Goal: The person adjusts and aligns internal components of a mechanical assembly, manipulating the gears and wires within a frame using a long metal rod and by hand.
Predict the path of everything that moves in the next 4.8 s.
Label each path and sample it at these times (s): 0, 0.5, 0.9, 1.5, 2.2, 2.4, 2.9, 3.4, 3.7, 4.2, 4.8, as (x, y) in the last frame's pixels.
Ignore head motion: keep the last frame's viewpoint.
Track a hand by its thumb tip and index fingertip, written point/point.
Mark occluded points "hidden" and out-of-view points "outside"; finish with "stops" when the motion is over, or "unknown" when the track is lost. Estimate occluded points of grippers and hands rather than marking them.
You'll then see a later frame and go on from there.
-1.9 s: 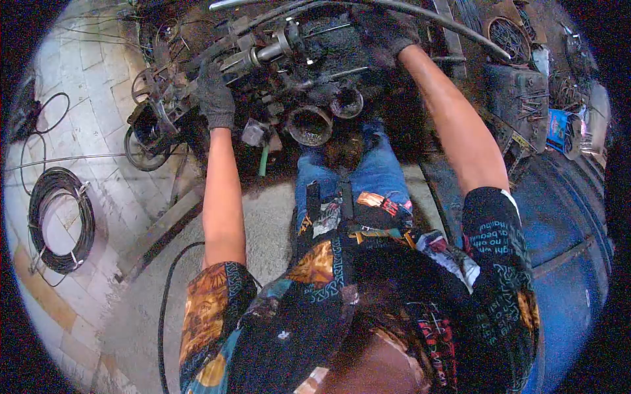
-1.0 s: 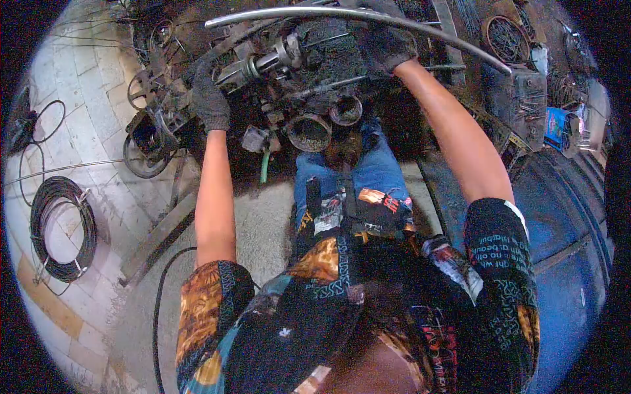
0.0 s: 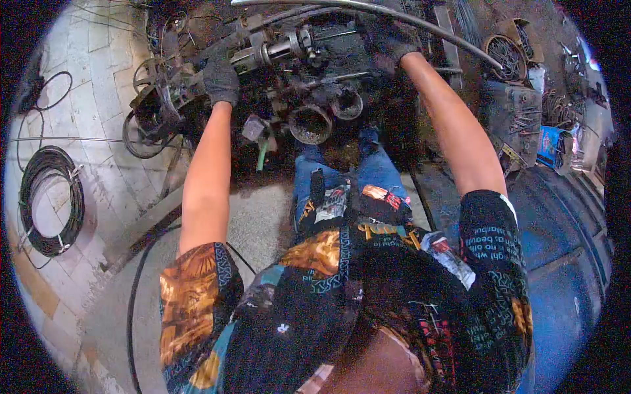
long steel pipe handle: (380, 10) (352, 7) (380, 5) (357, 15) (347, 17) (344, 18) (347, 19) (342, 21) (336, 22) (326, 24) (329, 20)
left hand: (226, 59)/(223, 48) (217, 58)/(215, 51) (221, 63)/(218, 52) (212, 75)/(206, 62) (208, 77)/(206, 62) (207, 77)/(204, 65) (206, 75)/(204, 73) (206, 77)/(204, 73) (206, 78)/(204, 76) (198, 81)/(196, 78) (197, 80)/(195, 75)
right hand: (359, 26)/(364, 18) (324, 37)/(344, 21) (325, 19)/(349, 9) (322, 33)/(342, 22) (310, 37)/(330, 22) (302, 41)/(324, 24) (309, 38)/(329, 22) (304, 44)/(325, 28) (300, 44)/(319, 29) (290, 44)/(308, 31) (287, 41)/(308, 26)

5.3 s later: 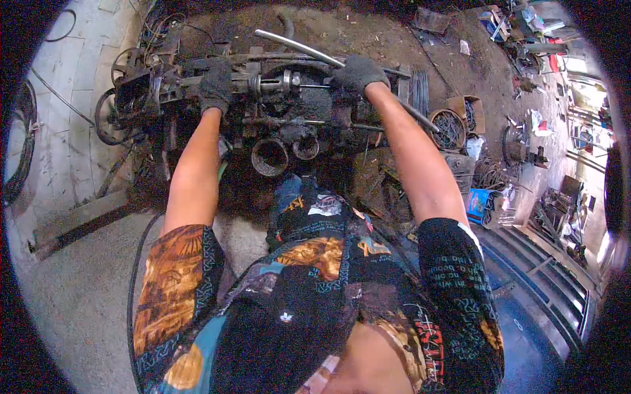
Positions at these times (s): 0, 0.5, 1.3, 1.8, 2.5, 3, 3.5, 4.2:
right hand: (331, 73)/(346, 69) (334, 75)/(345, 69) (336, 63)/(345, 61) (346, 70)/(348, 65) (349, 69)/(350, 64) (348, 70)/(349, 64) (347, 74)/(349, 67) (347, 76)/(350, 69)

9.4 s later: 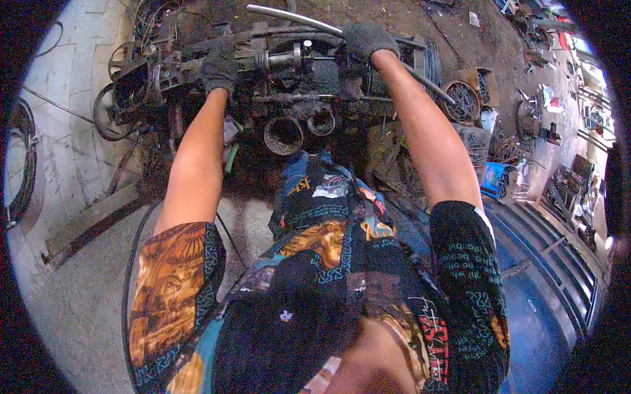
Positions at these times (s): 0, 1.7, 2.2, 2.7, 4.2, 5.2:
long steel pipe handle: (362, 41) (356, 40) (357, 39) (357, 38) (352, 36) (342, 24)
green switch lever: (231, 158) (231, 158) (231, 158) (231, 158) (231, 158) (221, 149)
right hand: (348, 34)/(351, 32) (342, 34)/(344, 32) (341, 38)/(345, 35) (339, 33)/(343, 31) (335, 32)/(340, 35) (324, 25)/(329, 23)

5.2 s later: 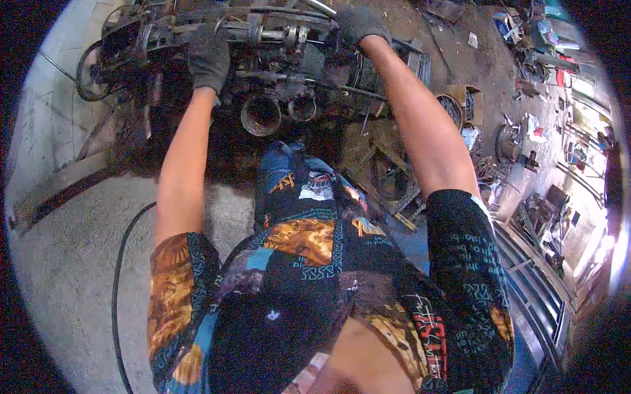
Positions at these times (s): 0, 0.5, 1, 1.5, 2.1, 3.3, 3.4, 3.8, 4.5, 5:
thin metal rod: (366, 118) (366, 118) (366, 118) (366, 118) (366, 118) (364, 105) (364, 112) (336, 156) (117, 95) (124, 95)
left hand: (225, 31)/(219, 24) (214, 117)/(209, 118) (212, 124)/(209, 127) (214, 127)/(208, 127) (239, 135)/(235, 133) (177, 157)/(176, 152) (167, 142)/(165, 135) (105, 91)/(101, 86) (91, 50)/(92, 44) (95, 42)/(98, 39)
right hand: (341, 23)/(345, 23) (338, 21)/(341, 19) (336, 22)/(339, 18) (337, 25)/(344, 23) (337, 14)/(341, 15) (357, 112)/(366, 103) (352, 128)/(361, 118) (322, 176)/(326, 171) (117, 75)/(126, 59) (114, 65)/(121, 60)

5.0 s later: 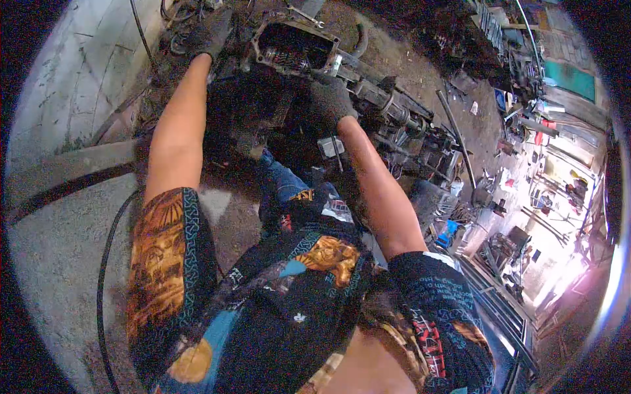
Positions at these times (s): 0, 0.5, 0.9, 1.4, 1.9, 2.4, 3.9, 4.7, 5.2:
thin metal rod: (330, 130) (343, 108) (373, 108) (426, 71) (405, 87) (397, 77) stops
left hand: (230, 12)/(228, 8) (229, 11)/(225, 11) (224, 14)/(218, 18) (231, 9)/(221, 18) (230, 10)/(224, 12) (228, 12)/(223, 17) (225, 16)/(226, 8) (214, 62)/(206, 52) (226, 22)/(222, 17)
right hand: (312, 84)/(311, 79) (331, 87)/(328, 81) (369, 96)/(376, 64) (407, 73)/(418, 61) (358, 76)/(355, 72) (348, 64)/(350, 60) (334, 63)/(340, 58) (345, 71)/(353, 70) (338, 66)/(342, 61)

